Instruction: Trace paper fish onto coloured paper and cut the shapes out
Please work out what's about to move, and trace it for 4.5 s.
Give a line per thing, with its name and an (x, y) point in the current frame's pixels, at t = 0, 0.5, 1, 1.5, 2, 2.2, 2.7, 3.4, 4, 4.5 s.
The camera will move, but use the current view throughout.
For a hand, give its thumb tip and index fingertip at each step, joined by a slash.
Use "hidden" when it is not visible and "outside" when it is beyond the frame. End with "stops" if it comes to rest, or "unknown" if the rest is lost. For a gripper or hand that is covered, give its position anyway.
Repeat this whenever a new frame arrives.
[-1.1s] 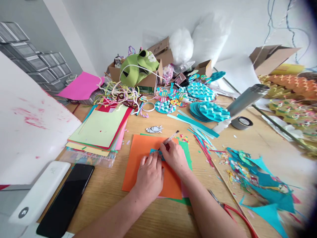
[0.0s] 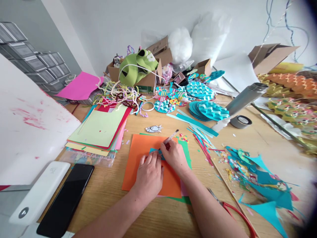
white pen with black tip: (169, 139) (169, 141) (176, 146) stops
right hand: (163, 145)/(163, 147) (163, 146)/(163, 148) (164, 148)/(165, 151) (165, 147)/(166, 151) (165, 147)/(166, 151) (165, 147)/(166, 152) (165, 147)/(166, 151) (165, 148)/(165, 152) (165, 149)/(166, 153) (167, 149)/(168, 152)

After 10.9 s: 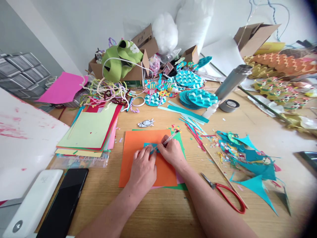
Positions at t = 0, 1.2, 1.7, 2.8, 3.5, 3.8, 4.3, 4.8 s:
white pen with black tip: (168, 139) (168, 140) (168, 140) (163, 147) (159, 150) stops
left hand: (151, 162)/(156, 151) (151, 162)/(156, 151) (151, 162)/(157, 151) (140, 157)/(150, 147) (140, 156)/(148, 147) (140, 157)/(148, 148) (141, 157)/(150, 150) (142, 156)/(150, 150)
right hand: (161, 145)/(163, 147) (161, 145)/(163, 147) (161, 144)/(164, 147) (154, 150)/(154, 151) (151, 152)/(151, 153) (151, 152)/(152, 154) stops

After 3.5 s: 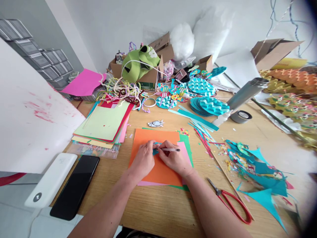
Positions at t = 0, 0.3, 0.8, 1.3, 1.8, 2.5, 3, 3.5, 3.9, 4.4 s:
white pen with black tip: (168, 149) (168, 150) (168, 149) (168, 150) (169, 149) (172, 147) stops

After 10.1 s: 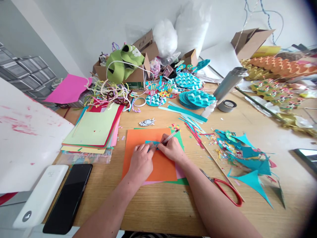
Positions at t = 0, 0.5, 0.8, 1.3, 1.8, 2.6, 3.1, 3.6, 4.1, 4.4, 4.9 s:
white pen with black tip: (168, 138) (168, 138) (168, 138) (169, 138) (169, 138) (169, 139) (169, 138) (170, 138) (171, 140) (169, 138) (157, 127)
right hand: (160, 144)/(163, 146) (160, 144)/(163, 146) (160, 144)/(163, 146) (160, 144)/(163, 146) (160, 144)/(163, 146) (159, 144)/(163, 146) (160, 144)/(164, 146) (161, 144)/(164, 146) (158, 139)/(160, 141) (158, 138)/(156, 137) (147, 128)/(149, 133)

